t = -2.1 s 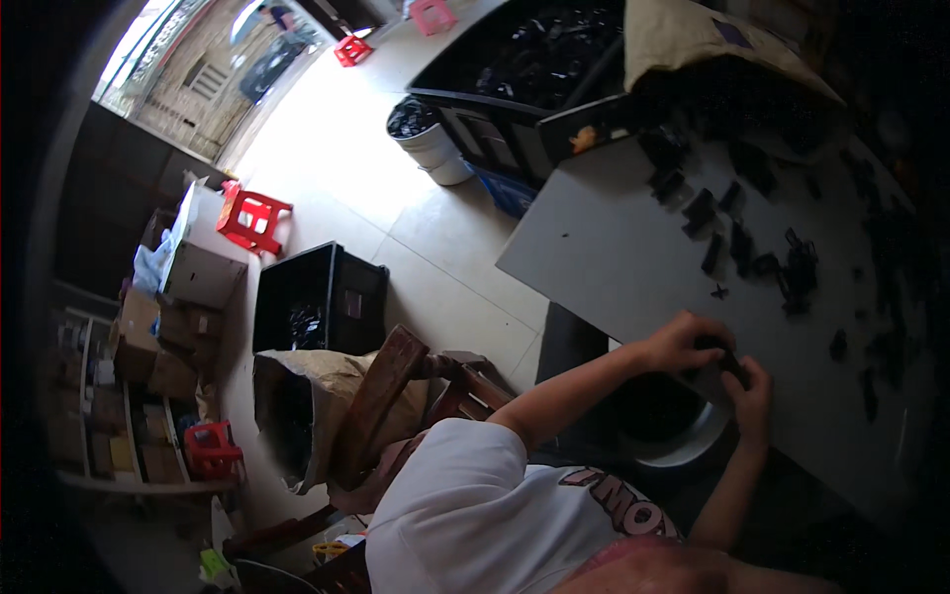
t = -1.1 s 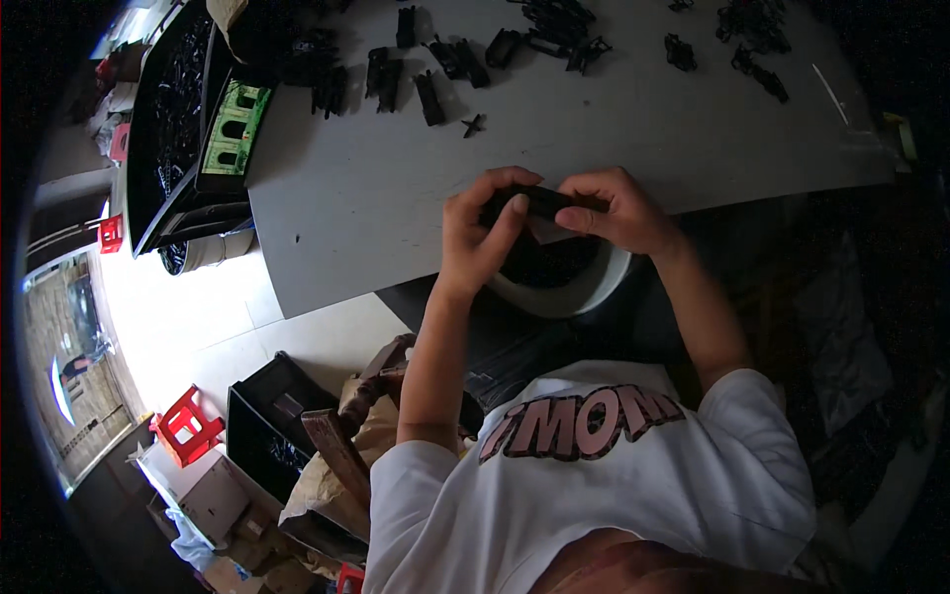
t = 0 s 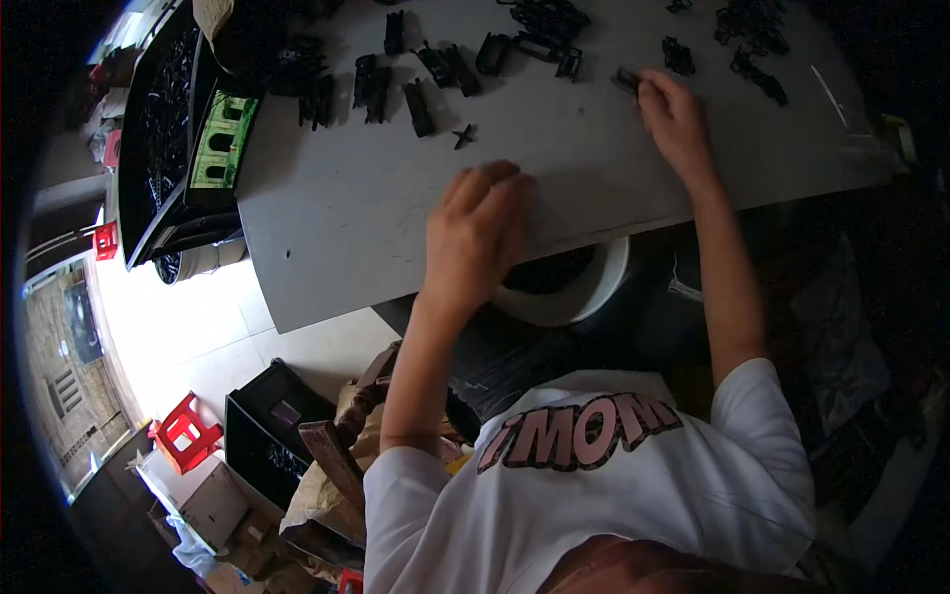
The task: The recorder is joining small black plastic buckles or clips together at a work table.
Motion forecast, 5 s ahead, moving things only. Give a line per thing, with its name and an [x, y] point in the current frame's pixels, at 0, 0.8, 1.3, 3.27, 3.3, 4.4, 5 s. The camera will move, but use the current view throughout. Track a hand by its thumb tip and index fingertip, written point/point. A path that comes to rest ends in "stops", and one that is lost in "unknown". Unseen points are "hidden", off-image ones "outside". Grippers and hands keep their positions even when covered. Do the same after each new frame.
long black clip body: [419, 107] [413, 148] [410, 172] hidden hidden [478, 204] [492, 203]
long black clip body: [435, 65] [431, 92] [442, 102] [435, 130] [435, 129] hidden hidden
long black clip body: [462, 70] [466, 119] stops
black oval clip frame: [491, 53] [491, 53] [491, 53] [496, 65] [500, 63] [496, 72] [496, 72]
small black buckle insert: [628, 80] [591, 126] [589, 123] [576, 140] stops
black oval clip frame: hidden [613, 60] [608, 123] hidden hidden [600, 138] [594, 139]
left hand: [517, 208]/[529, 182] [466, 142]/[458, 102] [412, 188]/[397, 161] [448, 133]/[432, 114] [449, 134]/[432, 115] [495, 216]/[485, 186] [511, 216]/[499, 181]
right hand: [633, 91]/[630, 79] [596, 71]/[599, 49] [609, 134]/[613, 110] [499, 66]/[518, 49] [499, 68]/[516, 48] [595, 143]/[605, 129] [580, 144]/[602, 140]

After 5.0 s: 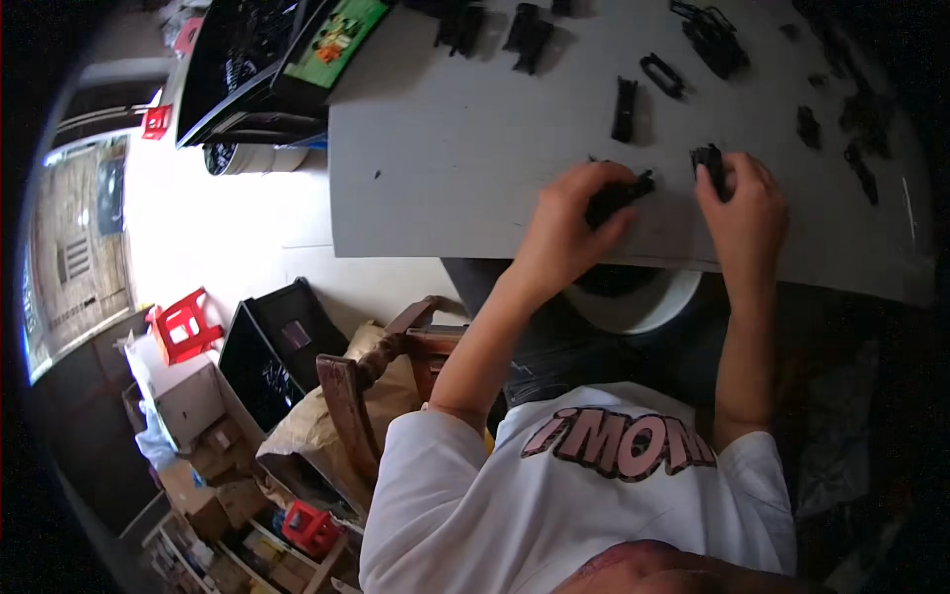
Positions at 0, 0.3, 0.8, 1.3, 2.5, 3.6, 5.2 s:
long black clip body: [619, 198] [618, 198] [619, 203] [617, 198] [623, 217] [587, 203] [596, 201]
black oval clip frame: [717, 171] [712, 172] [666, 210] [658, 212] [672, 223] hidden hidden
small black buckle insert: hidden hidden hidden hidden hidden [763, 100] [687, 171]
left hand: [626, 215]/[627, 178] [625, 210]/[629, 179] [633, 211]/[636, 180] [631, 204]/[632, 174] [632, 223]/[646, 195] [610, 205]/[615, 191] [615, 203]/[623, 189]
right hand: [704, 170]/[723, 175] [709, 173]/[724, 165] [662, 220]/[661, 187] [657, 222]/[655, 186] [658, 243]/[663, 207] [770, 85]/[770, 96] [728, 133]/[745, 113]

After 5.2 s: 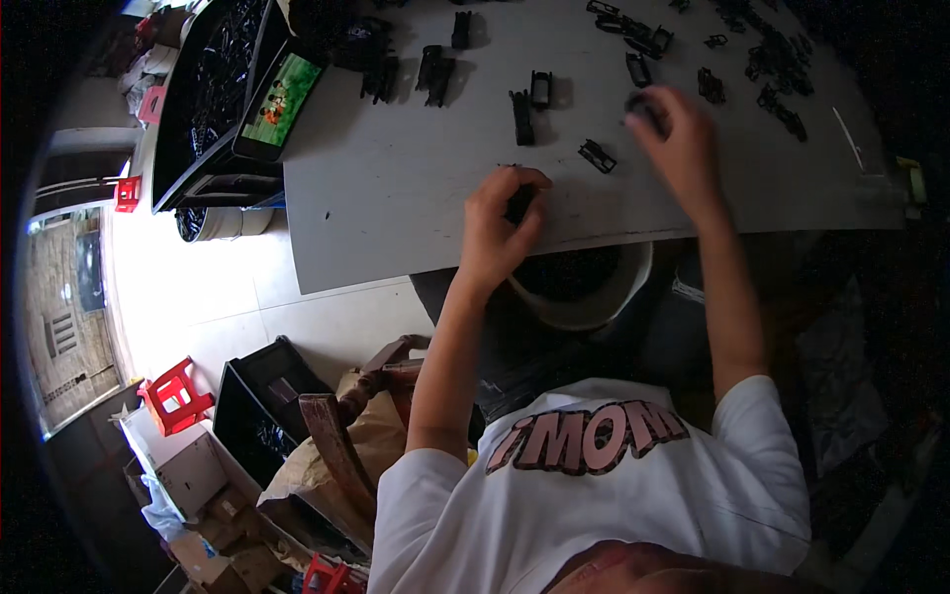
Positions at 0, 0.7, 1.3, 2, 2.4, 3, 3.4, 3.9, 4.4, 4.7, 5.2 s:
long black clip body: [521, 117] [524, 103] [548, 239] [554, 261] [561, 280] hidden hidden hidden hidden hidden hidden
black oval clip frame: [542, 89] [542, 89] [542, 89] [542, 89] [542, 89] [542, 89] [542, 89] [542, 89] [574, 86] [639, 79] [678, 151]
black oval clip frame: [646, 111] [613, 162] [603, 232] [602, 255] [604, 272] hidden hidden hidden hidden hidden hidden
small black buckle insert: [710, 86] [710, 86] [710, 86] [710, 86] [710, 86] [700, 78] [656, 134] [627, 172] stops
bunch of long black clip bodies: [435, 74] [435, 74] [435, 74] [435, 74] [435, 74] [435, 74] [435, 74] [435, 74] [435, 74] [435, 74] [417, 49]
left hand: [537, 201]/[541, 186] [526, 135]/[502, 124] [565, 244]/[558, 215] [573, 259]/[570, 230] [570, 281]/[575, 253] [553, 270]/[565, 254] [560, 272]/[575, 258] [563, 285]/[577, 271] [550, 292]/[565, 275] [458, 155]/[451, 124] [484, 50]/[471, 20]
right hand: [635, 115]/[648, 92] [611, 166]/[614, 141] [603, 239]/[593, 209] [598, 276]/[595, 240] [598, 284]/[602, 271] [689, 82]/[692, 54] [651, 143]/[655, 106] [665, 174]/[655, 140] [576, 97]/[580, 66] [629, 98]/[631, 70] [669, 150]/[676, 132]

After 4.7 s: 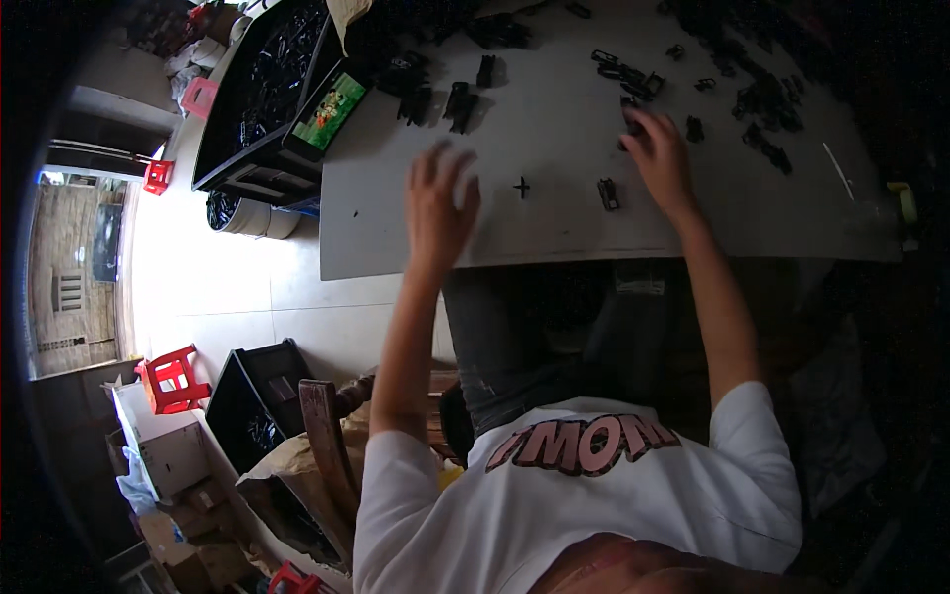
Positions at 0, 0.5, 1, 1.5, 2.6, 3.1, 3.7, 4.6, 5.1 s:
black oval clip frame: [632, 122] [664, 185] [619, 201] [616, 211] [556, 241] hidden hidden hidden hidden
black oval clip frame: [627, 112] [627, 112] [627, 112] [627, 112] [627, 112] [648, 147] [662, 172] stops
small black buckle insert: [693, 129] [693, 129] [693, 129] [693, 129] [693, 129] [693, 129] [709, 133] [606, 193] [608, 197]
long black clip body: hidden hidden [516, 153] [550, 222] [533, 237] [508, 245] hidden hidden hidden
bunch of long black clip bodies: [460, 105] [445, 86] [484, 134] [467, 154] stops
left hand: [470, 178]/[467, 152] [501, 92]/[492, 65] [512, 167]/[503, 144] [551, 234]/[547, 209] [536, 236]/[541, 225] [527, 232]/[527, 236] [545, 235]/[546, 229] [569, 212]/[563, 189] [552, 219]/[555, 193]
right hand: [621, 138]/[624, 113] [656, 184]/[663, 169] [610, 202]/[626, 193] [608, 215]/[616, 200] [608, 202]/[611, 194] [638, 160]/[639, 139] [696, 137]/[701, 115] [621, 210]/[610, 184] [616, 220]/[619, 188]

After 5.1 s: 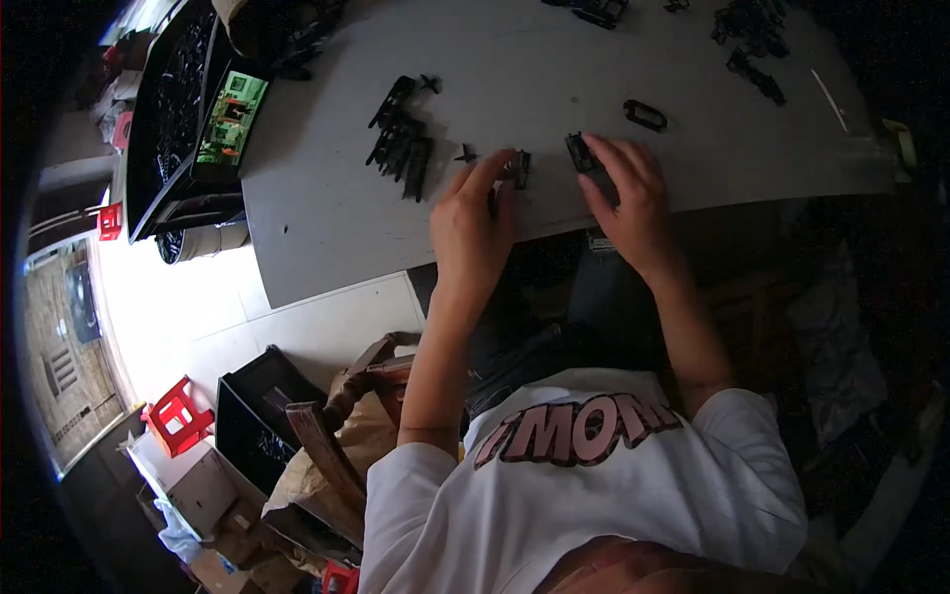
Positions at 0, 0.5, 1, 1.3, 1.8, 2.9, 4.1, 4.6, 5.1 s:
black oval clip frame: [644, 114] [603, 150] [581, 156] [601, 165] [554, 210] [562, 225] [541, 248] [549, 248] [557, 252]
long black clip body: [417, 168] [417, 168] [421, 167] [444, 159] [508, 220] [534, 219] [515, 250] [527, 251] [523, 259]
left hand: [511, 185]/[511, 153] [518, 204]/[521, 171] [431, 179]/[418, 157] [442, 172]/[423, 169] [519, 208]/[520, 187] [548, 220]/[541, 184] [523, 234]/[534, 206] [529, 239]/[535, 214] [533, 259]/[538, 225]
right hand: [591, 173]/[590, 135] [600, 157]/[617, 141] [579, 158]/[602, 154] [601, 162]/[614, 148] [573, 210]/[570, 179] [582, 236]/[570, 203] [572, 257]/[558, 223] [568, 261]/[559, 228] [563, 284]/[567, 247]

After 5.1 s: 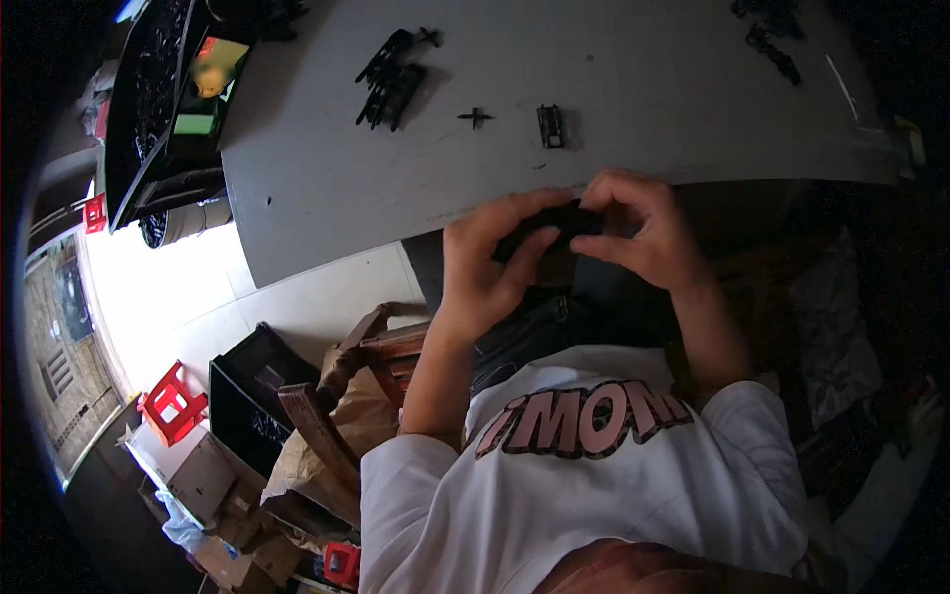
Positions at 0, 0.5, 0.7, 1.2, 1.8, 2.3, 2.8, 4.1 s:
black oval clip frame: [576, 221] [554, 226] [553, 224] [548, 227] hidden hidden hidden hidden
long black clip body: [534, 229] [513, 224] [515, 220] [510, 224] hidden hidden hidden hidden
long black clip body: hidden [399, 98] [399, 98] [399, 98] [388, 83] [454, 111] [433, 161] [471, 168]
black oval clip frame: hidden hidden hidden hidden [610, 15] [631, 91] [569, 124] [541, 160]
left hand: [545, 229]/[550, 191] [516, 225]/[528, 192] [521, 215]/[530, 180] [514, 213]/[525, 193] [417, 127]/[410, 104] [427, 126]/[425, 114] [457, 147]/[451, 112] [495, 148]/[496, 131]
right hand: [574, 255]/[579, 215] [554, 250]/[564, 227] [561, 257]/[572, 243] [561, 240]/[567, 231] [610, 2]/outside [628, 92]/[618, 67] [552, 124]/[574, 95] [545, 172]/[533, 137]

